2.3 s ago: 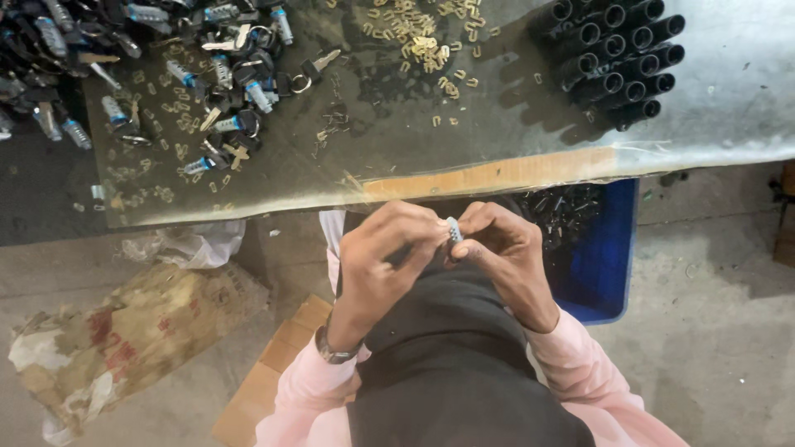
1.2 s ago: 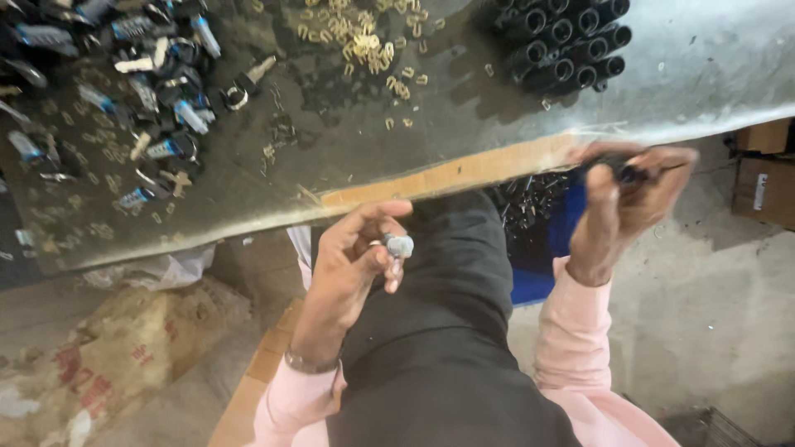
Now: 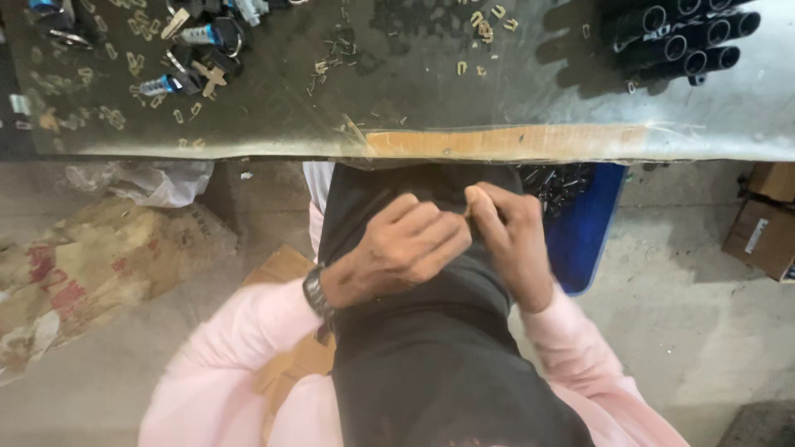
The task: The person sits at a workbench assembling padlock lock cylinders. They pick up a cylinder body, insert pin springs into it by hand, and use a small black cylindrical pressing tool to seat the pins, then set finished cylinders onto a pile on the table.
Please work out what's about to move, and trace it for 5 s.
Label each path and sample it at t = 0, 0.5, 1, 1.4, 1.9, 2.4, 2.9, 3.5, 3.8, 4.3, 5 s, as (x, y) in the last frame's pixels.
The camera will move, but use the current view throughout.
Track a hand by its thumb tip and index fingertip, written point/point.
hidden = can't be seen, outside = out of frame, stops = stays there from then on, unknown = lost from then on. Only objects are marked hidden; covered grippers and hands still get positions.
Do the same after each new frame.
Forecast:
silver lock cylinder with key: hidden hidden (387, 86) (529, 218) (478, 187) (449, 195) (450, 205) (459, 186) (464, 188) (429, 200) (435, 202)
left hand: (452, 236)/(463, 229) (260, 42)/(232, 7) (360, 126)/(351, 86) (468, 169)/(462, 87) (405, 183)/(414, 165) (402, 202)/(402, 192) (423, 192)/(428, 180) (447, 183)/(448, 171) (451, 189)/(455, 169) (438, 212)/(433, 188) (428, 204)/(441, 192)
right hand: (471, 195)/(476, 225) (589, 212)/(604, 194) (454, 186)/(477, 133) (518, 222)/(499, 184) (489, 191)/(444, 179) (452, 209)/(446, 193) (448, 224)/(456, 206) (455, 207)/(469, 192) (452, 210)/(473, 194) (677, 92)/(728, 81) (638, 191)/(629, 164)

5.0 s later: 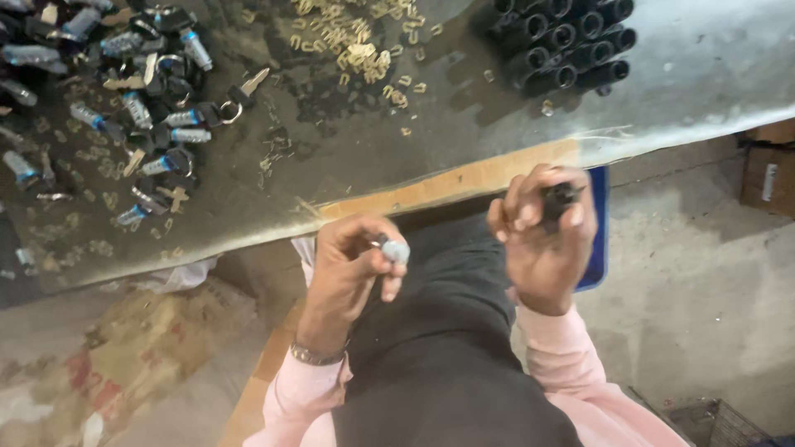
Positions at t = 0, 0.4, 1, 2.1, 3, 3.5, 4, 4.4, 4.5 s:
silver lock cylinder with key: (394, 251) (412, 237) (434, 239) hidden hidden hidden hidden hidden hidden
silver lock cylinder with key: (184, 118) (184, 118) (184, 118) hidden (518, 263) (522, 222) (465, 224) (448, 220) (448, 225)
left hand: (385, 256)/(399, 239) (396, 245)/(407, 236) (415, 244)/(423, 239) (236, 130)/(224, 122) (411, 178)/(360, 124) (419, 218)/(380, 159) (388, 223)/(372, 202) (387, 236)/(388, 219) (393, 236)/(394, 220)
right hand: (565, 207)/(555, 181) (500, 233)/(486, 211) (503, 228)/(488, 216) (571, 212)/(581, 210) (519, 286)/(495, 255) (508, 235)/(498, 221) (459, 240)/(449, 212) (448, 241)/(448, 220) (455, 236)/(445, 223)

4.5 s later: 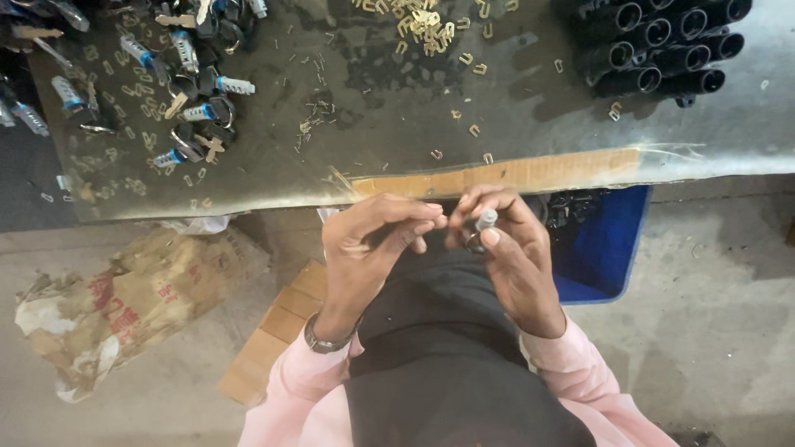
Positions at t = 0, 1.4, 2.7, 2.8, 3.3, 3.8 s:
silver lock cylinder with key: (486, 221) (458, 232) (444, 234) (438, 218) (455, 242) (476, 243)
black tubular lock housing: (629, 82) (629, 82) (629, 87) (631, 157) (516, 237) (501, 243)
left hand: (425, 222)/(429, 205) (444, 235)/(438, 227) (443, 246)/(457, 214) (420, 231)/(450, 201) (442, 248)/(448, 246) (450, 246)/(450, 234)
right hand: (490, 233)/(481, 218) (461, 248)/(467, 237) (618, 109)/(676, 90) (605, 158)/(665, 137) (508, 265)/(531, 212) (518, 222)/(516, 223)

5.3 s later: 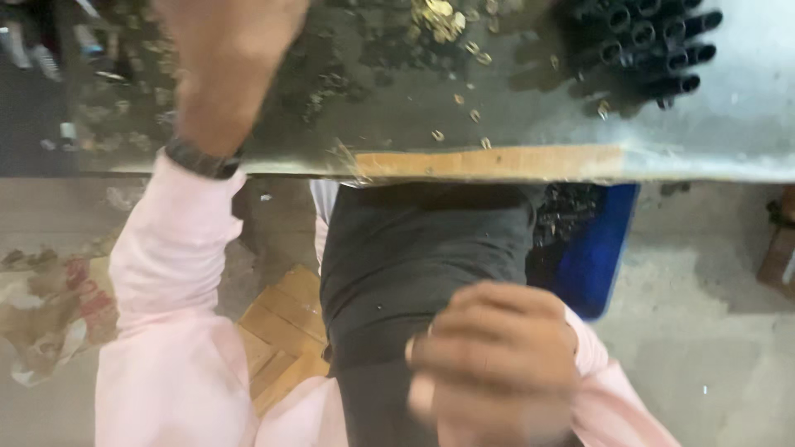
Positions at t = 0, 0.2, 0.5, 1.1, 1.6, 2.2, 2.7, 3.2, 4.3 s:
silver lock cylinder with key: hidden hidden (418, 168) (521, 224) (481, 209) (471, 206) (471, 204) (475, 215) (463, 231)
black tubular lock housing: (672, 87) (672, 87) (672, 87) (672, 87) (672, 87) (672, 87) (672, 87) (672, 87) (618, 210)
right hand: (418, 405)/(430, 370) (449, 414)/(439, 390) (525, 294)/(507, 272) (527, 237)/(505, 231) (480, 223)/(479, 204) (485, 220)/(477, 207) (476, 219)/(480, 209) (471, 226)/(485, 220) (625, 216)/(632, 207)

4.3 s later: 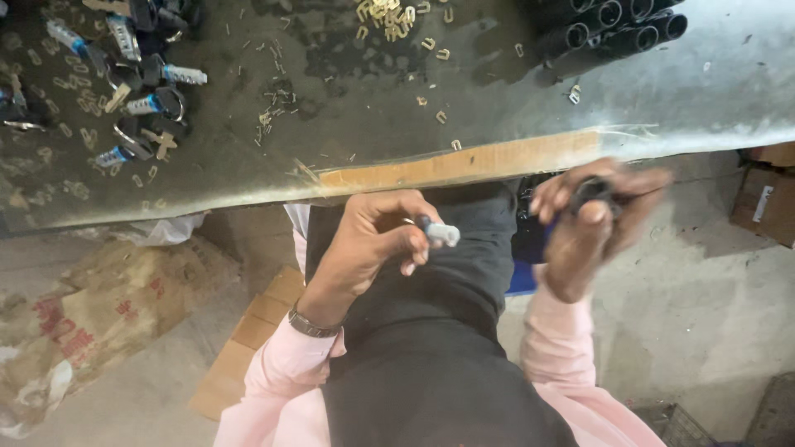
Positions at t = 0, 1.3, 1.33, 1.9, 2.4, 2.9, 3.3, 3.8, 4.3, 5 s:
black tubular lock housing: (594, 199) (591, 216) (574, 206) hidden hidden hidden hidden hidden hidden hidden
silver lock cylinder with key: (185, 75) (185, 75) (200, 83) (440, 211) (538, 212) (459, 212) (447, 217) (447, 211) (446, 215) (431, 232)
left hand: (428, 233)/(435, 219) (253, 137)/(252, 106) (224, 120)/(226, 89) (426, 235)/(401, 198) (419, 207)/(432, 187) (417, 214)/(427, 185) (417, 213)/(415, 200) (425, 217)/(423, 203) (432, 219)/(430, 205) (439, 249)/(439, 226)
right hand: (601, 204)/(607, 188) (589, 216)/(599, 209) (589, 217)/(603, 203) (449, 229)/(450, 189) (539, 216)/(516, 212) (449, 228)/(458, 199) (439, 233)/(454, 212) (449, 230)/(458, 213) (440, 233)/(461, 219) (603, 127)/(630, 112)

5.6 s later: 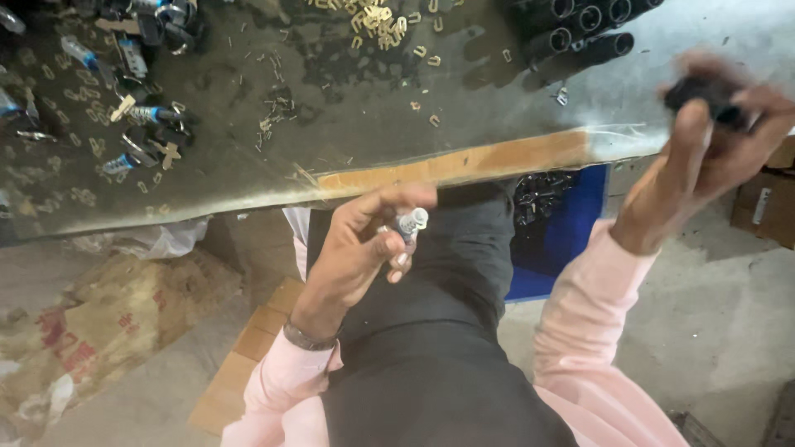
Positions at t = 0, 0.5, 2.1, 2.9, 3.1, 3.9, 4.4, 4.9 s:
silver lock cylinder with key: (411, 222) (430, 219) hidden hidden hidden hidden hidden hidden
black tubular lock housing: (706, 103) (497, 198) hidden hidden hidden hidden hidden hidden
silver lock cylinder with key: hidden hidden hidden hidden hidden (554, 228) (441, 213) (441, 210)
left hand: (404, 237)/(422, 201) (410, 223)/(421, 220) (163, 41)/(131, 10) (148, 23)/(135, 19) (154, 24)/(147, 30) (430, 200)/(421, 147) (383, 211)/(376, 195) (399, 219)/(398, 204)
right hand: (645, 98)/(693, 82) (512, 221)/(491, 181) (433, 242)/(434, 220) (385, 255)/(377, 234) (384, 250)/(372, 230) (527, 224)/(511, 211) (433, 225)/(427, 204) (459, 214)/(436, 200)

